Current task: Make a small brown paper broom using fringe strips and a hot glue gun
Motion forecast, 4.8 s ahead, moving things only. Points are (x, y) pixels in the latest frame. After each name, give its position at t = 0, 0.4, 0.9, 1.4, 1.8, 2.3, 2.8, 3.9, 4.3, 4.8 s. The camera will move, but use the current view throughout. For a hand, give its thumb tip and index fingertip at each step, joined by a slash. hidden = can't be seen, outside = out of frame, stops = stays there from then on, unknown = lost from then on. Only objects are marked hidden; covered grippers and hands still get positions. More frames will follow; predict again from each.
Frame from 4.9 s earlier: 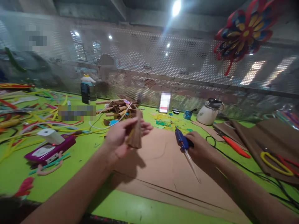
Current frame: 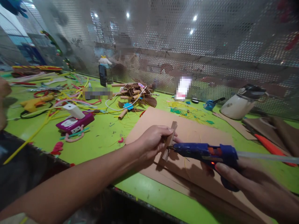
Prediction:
blue hot glue gun: (210, 155) (211, 157) (210, 160) (214, 158) (212, 159) (210, 156) (213, 146) (208, 160) (212, 152) (218, 160)
left hand: (173, 133)/(177, 136) (172, 133)/(177, 136) (172, 133)/(178, 138) (173, 134)/(178, 138) (172, 134)/(177, 138) (173, 134)/(177, 137) (174, 136)/(178, 138) (174, 136)/(179, 139) (174, 136)/(178, 137) (173, 135)/(181, 141)
right hand: (212, 163)/(213, 175) (214, 166)/(216, 180) (214, 170)/(215, 184) (215, 167)/(217, 183) (214, 168)/(216, 183) (215, 167)/(214, 180) (216, 154)/(217, 170) (212, 174)/(214, 186) (213, 163)/(218, 180) (222, 167)/(218, 182)

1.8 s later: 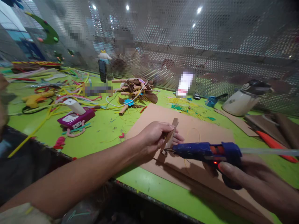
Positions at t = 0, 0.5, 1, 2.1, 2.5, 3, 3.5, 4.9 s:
blue hot glue gun: (212, 154) (211, 152) (214, 141) (208, 155) (212, 148) (219, 155) (207, 152) (216, 141)
right hand: (214, 163)/(216, 177) (215, 162)/(214, 174) (216, 149)/(217, 165) (211, 168)/(214, 180) (213, 158)/(218, 175) (222, 161)/(218, 176) (212, 159)/(210, 176) (221, 149)/(217, 163)

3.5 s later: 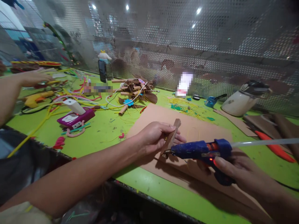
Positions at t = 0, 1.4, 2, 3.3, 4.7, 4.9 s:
brown paper fringe broom: (171, 138) (169, 140) (170, 141) (166, 133) (166, 123) (167, 121)
blue hot glue gun: (206, 152) (214, 141) (216, 138) (205, 131) (208, 136) (208, 136)
left hand: (174, 131)/(179, 134) (175, 130)/(179, 133) (174, 130)/(182, 135) (170, 126)/(175, 130) (169, 115)/(171, 119) (170, 115)/(173, 118)
right hand: (211, 158)/(209, 175) (220, 149)/(216, 163) (219, 146)/(217, 159) (210, 137)/(206, 127) (160, 141)/(164, 144) (161, 138)/(165, 134)

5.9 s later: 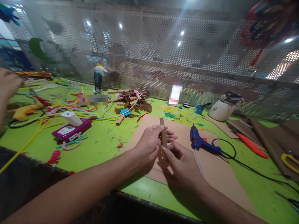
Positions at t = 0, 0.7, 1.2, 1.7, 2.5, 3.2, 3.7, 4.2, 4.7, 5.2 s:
brown paper fringe broom: (164, 134) (164, 134) (164, 134) (158, 131) (166, 129) (167, 133) (166, 131) (167, 132) (167, 131) (169, 132)
left hand: (165, 128)/(169, 130) (166, 128)/(170, 131) (166, 128)/(170, 131) (160, 121)/(166, 124) (168, 124)/(171, 126) (169, 129)/(171, 130) (168, 126)/(170, 127) (176, 135)/(170, 129) (169, 125)/(171, 128) (174, 129)/(172, 132)
right hand: (163, 148)/(165, 156) (163, 149)/(166, 158) (163, 149)/(165, 156) (174, 142)/(172, 150) (169, 141)/(166, 141) (167, 144)/(164, 147) (169, 144)/(167, 149) (171, 144)/(170, 151) stops

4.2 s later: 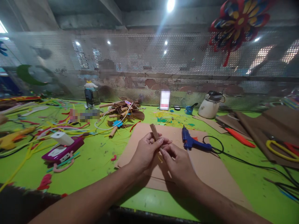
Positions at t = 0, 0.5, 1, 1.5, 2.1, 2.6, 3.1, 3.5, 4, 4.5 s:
brown paper fringe broom: (157, 138) (156, 137) (158, 138) (158, 138) (158, 137) (157, 138) (157, 138) (156, 144) (156, 142) (157, 137)
left hand: (165, 140)/(160, 135) (158, 131)/(159, 134) (162, 135)/(161, 138) (166, 138)/(162, 137) (165, 141)/(163, 133) (162, 140)/(160, 133) (153, 129)/(159, 130) (150, 125)/(156, 131) (150, 125)/(156, 130) (162, 146)/(167, 138)
right hand: (162, 150)/(161, 156) (160, 150)/(160, 155) (162, 148)/(159, 156) (161, 148)/(159, 153) (162, 150)/(163, 157) (159, 150)/(161, 158) (161, 150)/(161, 157) (158, 161)/(160, 164) (160, 157)/(163, 166) (164, 151)/(162, 156)

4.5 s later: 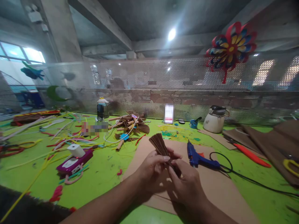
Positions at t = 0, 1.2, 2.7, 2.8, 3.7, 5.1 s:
brown paper fringe broom: (163, 151) (175, 141) (157, 160) (150, 163) (132, 179) outside
left hand: (169, 160)/(173, 153) (167, 154)/(168, 155) (160, 159)/(164, 161) (152, 158)/(156, 161) (144, 190)/(146, 183) unknown
right hand: (170, 166)/(169, 172) (177, 151)/(180, 159) (166, 185)/(164, 174) (162, 199)/(160, 187) unknown

